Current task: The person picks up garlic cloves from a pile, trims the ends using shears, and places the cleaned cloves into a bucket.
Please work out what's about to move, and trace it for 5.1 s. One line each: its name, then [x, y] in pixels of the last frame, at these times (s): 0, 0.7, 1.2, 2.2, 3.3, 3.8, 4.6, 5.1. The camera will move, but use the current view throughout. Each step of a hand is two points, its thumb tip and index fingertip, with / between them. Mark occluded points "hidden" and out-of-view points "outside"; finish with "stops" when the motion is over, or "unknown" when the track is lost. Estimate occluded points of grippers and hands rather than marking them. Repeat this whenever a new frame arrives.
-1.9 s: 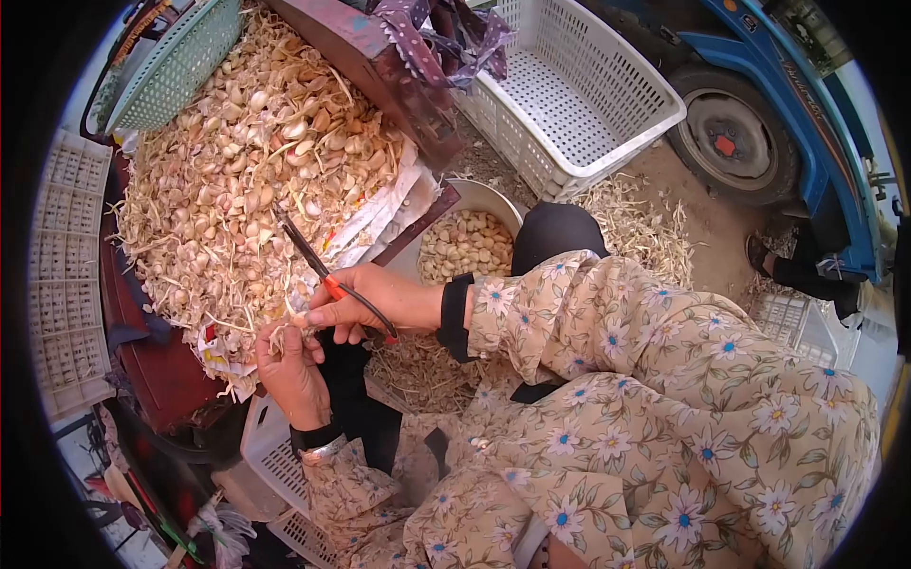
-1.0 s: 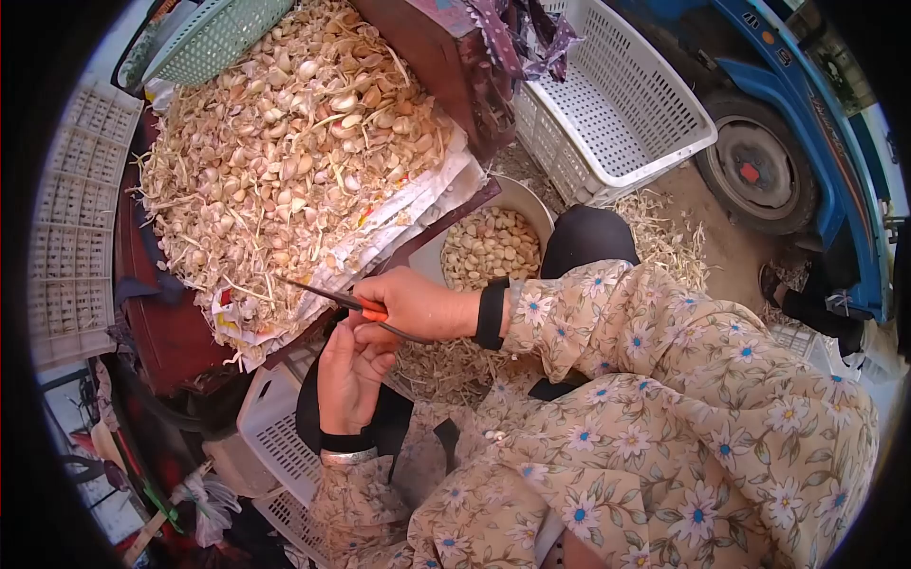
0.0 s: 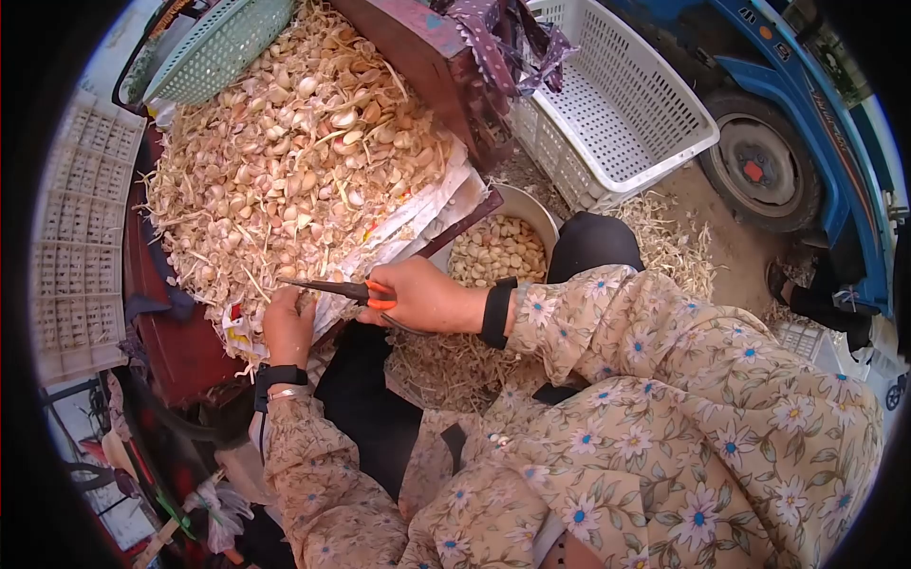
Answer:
orange-handled shears: [362, 292] [365, 274] [365, 274] [364, 272] [381, 365] [382, 352] [380, 353] [381, 375]
small handful of garlic cloves: hidden hidden hidden hidden [371, 410] [384, 410] [395, 409] [348, 408]
left hand: [307, 305]/[299, 292] [278, 314]/[269, 298] [286, 293]/[287, 269] [294, 286]/[293, 262] [381, 400]/[369, 391] [396, 397]/[377, 375] [360, 390]/[377, 370] [321, 404]/[334, 385]
right hand: [366, 319]/[385, 299] [367, 302]/[389, 290] [368, 304]/[387, 290] [370, 304]/[386, 290] [380, 405]/[383, 391] [378, 385]/[395, 388] [380, 386]/[397, 387] [399, 385]/[393, 355]

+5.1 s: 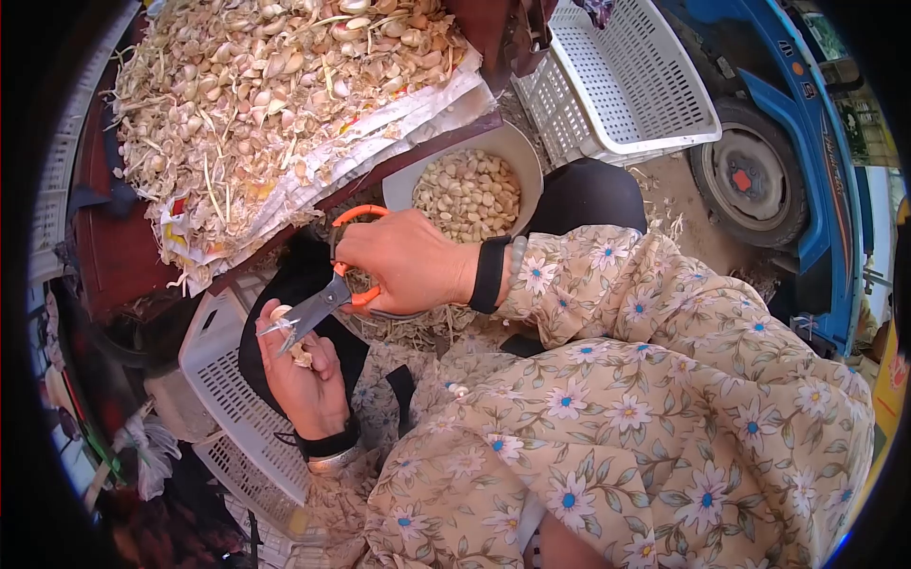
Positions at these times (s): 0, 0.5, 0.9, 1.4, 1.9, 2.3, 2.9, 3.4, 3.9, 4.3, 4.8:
orange-handled shears: [336, 293] [343, 289] [344, 298] [338, 299] [342, 267] [346, 246] [342, 290] [370, 293] [410, 187] [355, 109] [335, 84]
small handful of garlic cloves: [290, 331] [288, 328] [285, 330] [294, 328] [313, 315] [317, 314] hidden hidden hidden hidden hidden
left hand: [259, 324]/[277, 301] [256, 327]/[273, 302] [263, 330]/[274, 307] [267, 328]/[280, 305] [285, 315]/[293, 295] [291, 314]/[304, 293] [335, 300]/[340, 286] [350, 284]/[350, 275] [206, 378]/[204, 366] [201, 231]/[205, 224] [253, 158]/[239, 149]
right hand: [356, 308]/[354, 269] [357, 311]/[364, 271] [361, 335]/[369, 281] [343, 346]/[353, 307] [334, 317]/[335, 302] [335, 301]/[336, 284] [371, 327]/[369, 303] [381, 312]/[388, 299] [414, 199]/[414, 182] [359, 128]/[375, 120] [346, 108]/[362, 98]

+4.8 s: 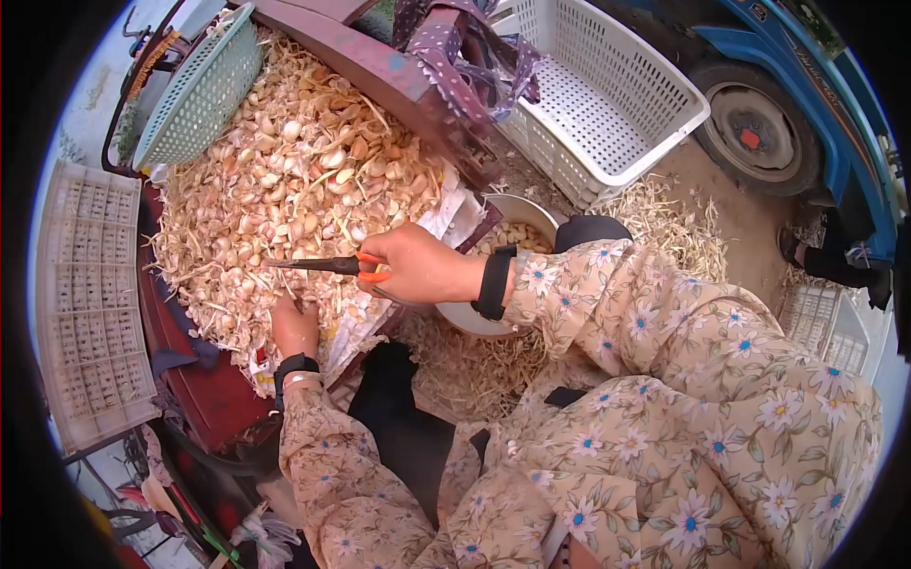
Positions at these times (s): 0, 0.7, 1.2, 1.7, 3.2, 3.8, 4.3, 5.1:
orange-handled shears: [350, 266] [361, 252] [360, 252] [365, 270] [374, 245] [376, 247] [375, 255] [387, 207]
left hand: [312, 306]/[298, 301] [290, 285]/[288, 280] [321, 263]/[315, 258] [296, 323]/[288, 311] [288, 295]/[279, 291] [300, 306]/[292, 309] [321, 277]/[313, 269] [441, 309]/[431, 300]
right hand: [366, 282]/[374, 269] [374, 272]/[385, 261] [373, 272]/[385, 260] [377, 298]/[384, 271] [376, 277]/[397, 260] [382, 280]/[398, 262] [381, 285]/[398, 267] [383, 242]/[414, 228]

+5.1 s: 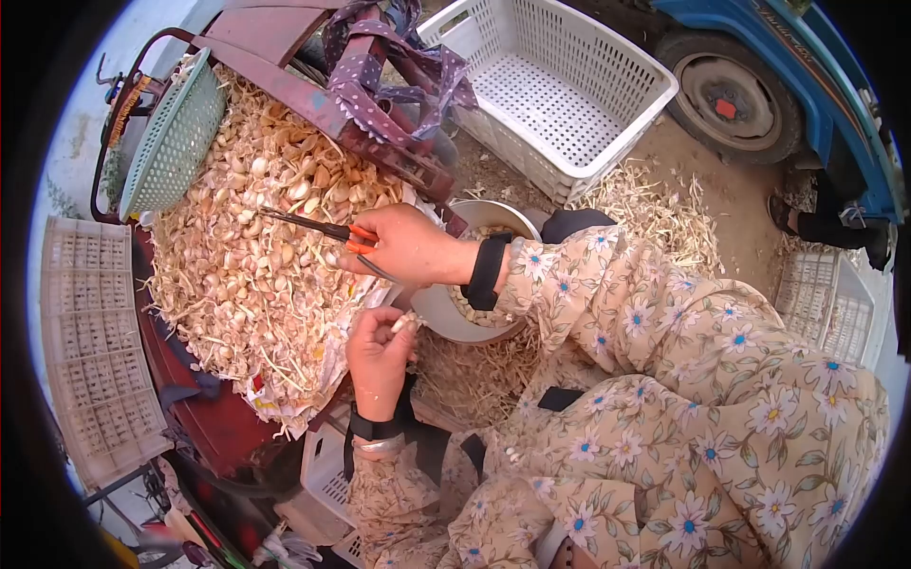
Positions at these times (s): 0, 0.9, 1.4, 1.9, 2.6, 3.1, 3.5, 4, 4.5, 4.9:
orange-handled shears: [343, 233] [340, 254] [342, 306] [349, 319] [342, 275] [350, 305] [359, 321] [370, 334] [358, 313] [369, 312]
garlic clove: hidden hidden hidden hidden hidden [299, 344] [306, 368] [311, 376] [341, 353] [340, 348]
left hand: [412, 326]/[402, 317] [287, 307]/[284, 305] [294, 330]/[272, 311] [301, 344]/[279, 317] [304, 314]/[292, 297] [308, 352]/[299, 331] [320, 374]/[314, 352] [326, 380]/[323, 361] [342, 360]/[330, 340] [342, 356]/[326, 344]
right hand: [343, 268]/[373, 250] [344, 283]/[368, 268] [362, 313]/[365, 291] [358, 341]/[381, 309] [340, 307]/[373, 291] [371, 317]/[372, 284] [378, 341]/[382, 304] [387, 359]/[407, 319] [360, 369]/[362, 347] [366, 357]/[377, 351]

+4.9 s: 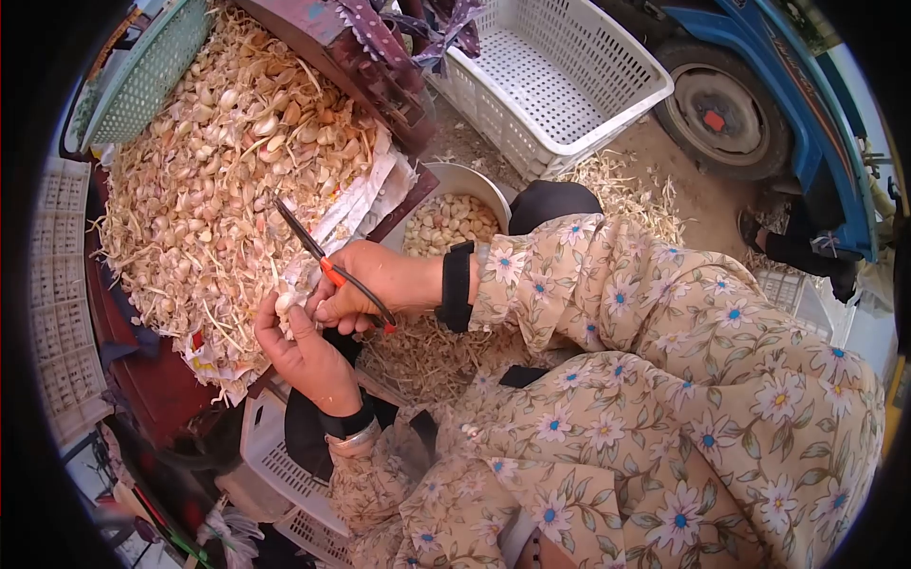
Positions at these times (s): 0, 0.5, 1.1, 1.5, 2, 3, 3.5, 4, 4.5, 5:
orange-handled shears: [323, 262] [333, 353] [312, 301] [309, 273] [309, 275] [319, 250] [308, 242] [305, 240] [307, 232] [324, 181]
left hand: [288, 312]/[272, 298] [270, 467]/[264, 461] [262, 246]/[256, 238] [259, 263]/[254, 260] [245, 319]/[229, 318] [293, 464]/[283, 455] [218, 237]/[205, 227] [208, 222]/[204, 219] [212, 211]/[208, 209] [387, 298]/[388, 291]
right hand: [315, 314]/[327, 309] [373, 392]/[375, 371] [327, 335]/[342, 324] [317, 308]/[334, 299] [321, 311]/[339, 277] [303, 272]/[350, 286] [297, 276]/[335, 270] [298, 276]/[334, 269] [297, 264]/[337, 259] [303, 214]/[341, 220]

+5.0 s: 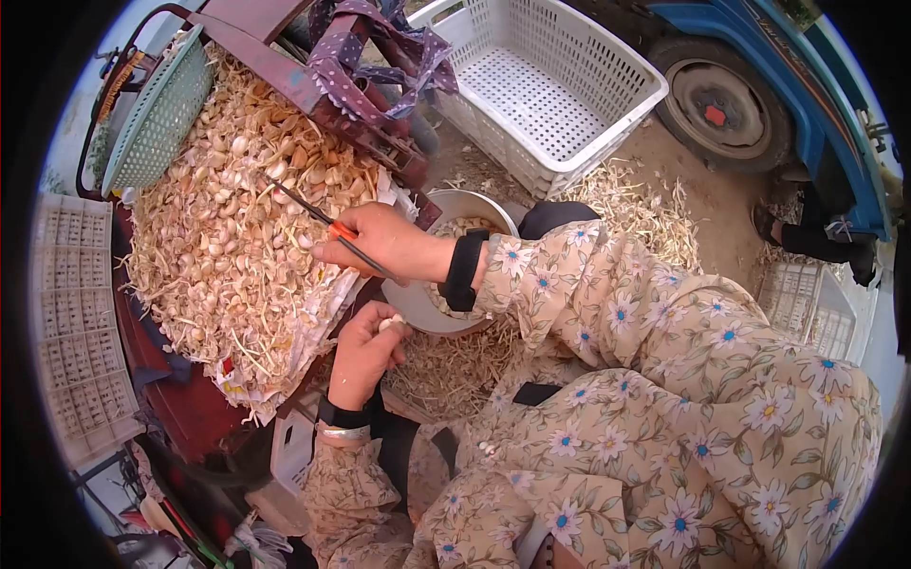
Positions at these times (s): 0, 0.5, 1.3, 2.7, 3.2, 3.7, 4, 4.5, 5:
orange-handled shears: [332, 223] [329, 226] [312, 296] [318, 266] [315, 305] [318, 324] [331, 368] [357, 432] [332, 355]
garlic clove: hidden hidden hidden hidden [238, 327] [251, 342] [258, 392] [292, 466] [317, 490]
left hand: [399, 325]/[401, 318] [229, 297]/[225, 291] [254, 334]/[247, 315] [248, 318]/[240, 307] [225, 332]/[241, 331] [240, 346]/[258, 353] [256, 395]/[263, 394] [290, 471]/[305, 473] [323, 491]/[326, 501]
right hand: [315, 254]/[351, 257] [316, 254]/[352, 262] [329, 312]/[334, 277] [309, 295]/[350, 285] [326, 332]/[343, 297] [326, 354]/[345, 318] [340, 398]/[369, 368] [365, 452]/[397, 436] [327, 376]/[367, 379]

